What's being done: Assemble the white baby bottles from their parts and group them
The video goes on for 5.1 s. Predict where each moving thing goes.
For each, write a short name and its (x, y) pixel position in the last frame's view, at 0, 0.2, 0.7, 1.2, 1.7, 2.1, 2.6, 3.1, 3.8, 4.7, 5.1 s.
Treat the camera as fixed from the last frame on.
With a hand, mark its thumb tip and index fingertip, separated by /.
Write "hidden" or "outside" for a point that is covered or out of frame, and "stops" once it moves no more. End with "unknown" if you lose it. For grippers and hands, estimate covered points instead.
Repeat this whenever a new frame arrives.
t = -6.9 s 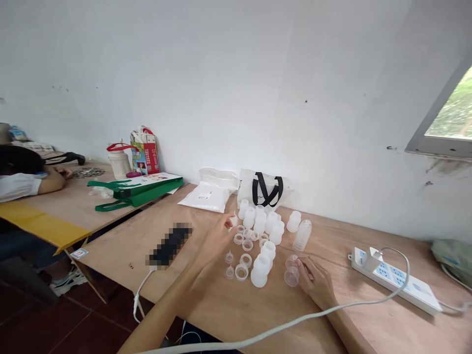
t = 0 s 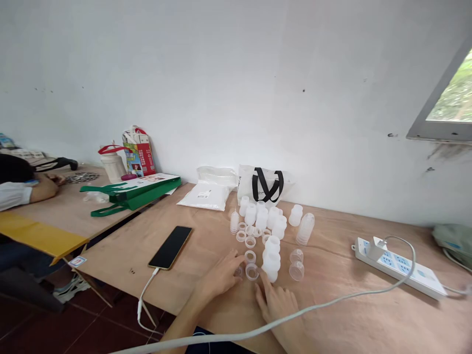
clear silicone nipple: (238, 272) (237, 273) (245, 268) (250, 257) (255, 259) (263, 266) (263, 264) (261, 277) (264, 282) (269, 282) (269, 281)
translucent screw collar: (252, 271) (252, 271) (252, 279) (244, 281) (254, 274) (265, 273) (267, 272) (262, 279) (267, 286) (277, 288) (274, 287)
left hand: (236, 282)/(245, 272) (233, 281)/(243, 273) (248, 276)/(250, 267) (251, 256)/(252, 249) (253, 257)/(253, 256) (267, 280)/(271, 271) (263, 261)/(261, 258) (260, 277)/(261, 271) (266, 292)/(267, 285) (268, 291)/(268, 286) (265, 287)/(266, 288)
right hand: (259, 288)/(259, 272) (258, 291)/(256, 279) (257, 291)/(253, 283) (253, 287)/(248, 290) (258, 280)/(259, 276) (268, 278)/(270, 273) (270, 276)/(272, 284) (264, 273)/(271, 266) (266, 283)/(270, 283) (269, 283)/(271, 283) (266, 280)/(271, 283)

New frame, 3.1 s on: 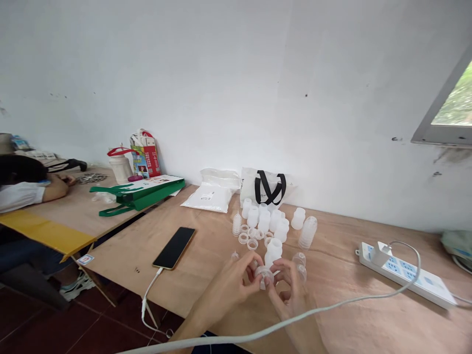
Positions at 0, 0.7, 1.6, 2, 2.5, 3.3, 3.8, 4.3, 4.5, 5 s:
clear silicone nipple: (263, 278) (266, 284) (272, 284) (271, 283) (275, 280) (275, 273) (297, 256) (295, 264) (294, 265) (289, 266)
translucent screw collar: (264, 275) (268, 284) (275, 286) (274, 284) (279, 281) (277, 274) (293, 255) (290, 264) (289, 265) (284, 265)
white baby bottle body: (271, 272) (271, 272) (271, 272) (271, 272) (271, 272) (271, 272) (271, 270) (272, 268) (268, 268) (261, 263)
left hand: (262, 278)/(263, 273) (268, 293)/(269, 287) (270, 293)/(270, 288) (267, 288)/(268, 289) (277, 284)/(279, 285) (274, 270)/(271, 264) (280, 287)/(270, 257) (273, 283)/(277, 259) (273, 283)/(274, 253) (270, 276)/(265, 256)
right hand: (266, 274)/(273, 268) (268, 285)/(272, 285) (271, 285)/(273, 285) (268, 282)/(273, 285) (279, 276)/(280, 279) (289, 272)/(276, 264) (303, 262)/(299, 253) (296, 269)/(292, 263) (295, 270)/(289, 262) (292, 271)/(289, 266)

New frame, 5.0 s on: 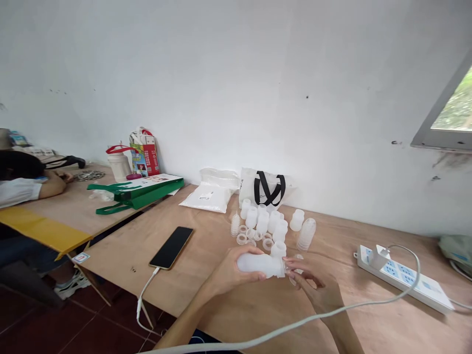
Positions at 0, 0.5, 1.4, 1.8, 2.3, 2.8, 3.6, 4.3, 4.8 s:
translucent screw collar: (282, 267) (282, 271) (279, 271) (278, 264) (280, 270) (281, 268) (281, 259) (289, 276) hidden
white baby bottle body: (259, 265) (259, 264) (257, 264) (255, 259) (257, 262) (258, 262) (256, 255) (255, 253) (280, 313)
left hand: (268, 279)/(263, 257) (266, 280)/(258, 256) (264, 280)/(256, 256) (263, 270)/(253, 251) (263, 261)/(254, 254) (265, 275)/(254, 254) (258, 254)/(251, 248) (256, 252)/(254, 245) (287, 343)/(289, 300)
right hand: (290, 273)/(287, 269) (290, 269)/(287, 277) (289, 270)/(289, 288) (287, 271)/(282, 263) (288, 274)/(283, 271) (289, 272)/(283, 264) (294, 274)/(291, 250) (291, 292)/(288, 270) (306, 315)/(294, 308)

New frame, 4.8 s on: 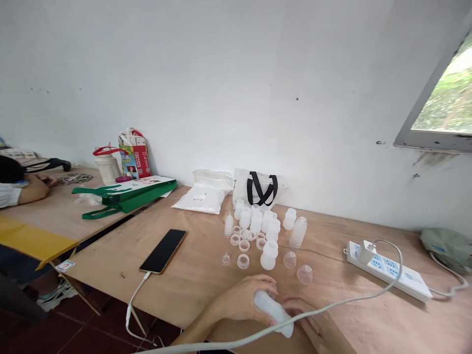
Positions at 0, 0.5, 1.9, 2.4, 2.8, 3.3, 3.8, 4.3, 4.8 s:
clear silicone nipple: hidden hidden (268, 297) (279, 265) (281, 276) (285, 280) (281, 281) (280, 278) (281, 275)
translucent screw collar: hidden hidden (266, 296) (274, 264) (274, 274) (278, 279) (274, 280) (273, 277) (274, 274)
white baby bottle body: (273, 312) (272, 312) (257, 318) (244, 261) (250, 271) (252, 276) (249, 275) (250, 273) (252, 272)
white power strip with charger: (388, 270) (389, 270) (391, 288) stops
left hand: (279, 341)/(281, 299) (274, 347)/(278, 305) (250, 349)/(266, 314) (245, 275)/(247, 255) (257, 288)/(253, 261) (255, 276)/(251, 269) (259, 286)/(252, 271) (260, 287)/(253, 265) (262, 290)/(254, 264)
right hand: (298, 312)/(287, 306) (353, 270)/(344, 261) (266, 301)/(261, 287) (276, 274)/(277, 264) (283, 279)/(279, 270) (287, 282)/(282, 279) (285, 284)/(278, 282) (282, 279)/(279, 279) (283, 272)/(280, 289)

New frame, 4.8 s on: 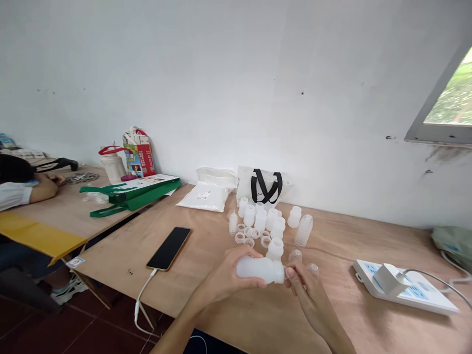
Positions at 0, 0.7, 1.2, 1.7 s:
clear silicone nipple: (287, 273) (286, 261) (268, 237) (282, 258)
translucent screw collar: (280, 272) (279, 261) (261, 240) (272, 258)
white baby bottle body: (258, 270) (258, 264) (240, 247) (247, 258)
clear dome cap: (312, 270) (311, 272) (310, 273) (301, 261)
left hand: (268, 289)/(260, 262) (268, 280)/(262, 251) (250, 256)/(244, 237) (256, 272)/(251, 248)
right hand: (289, 271)/(286, 287) (296, 262)/(290, 265) (313, 271)/(312, 268) (310, 271)/(305, 256)

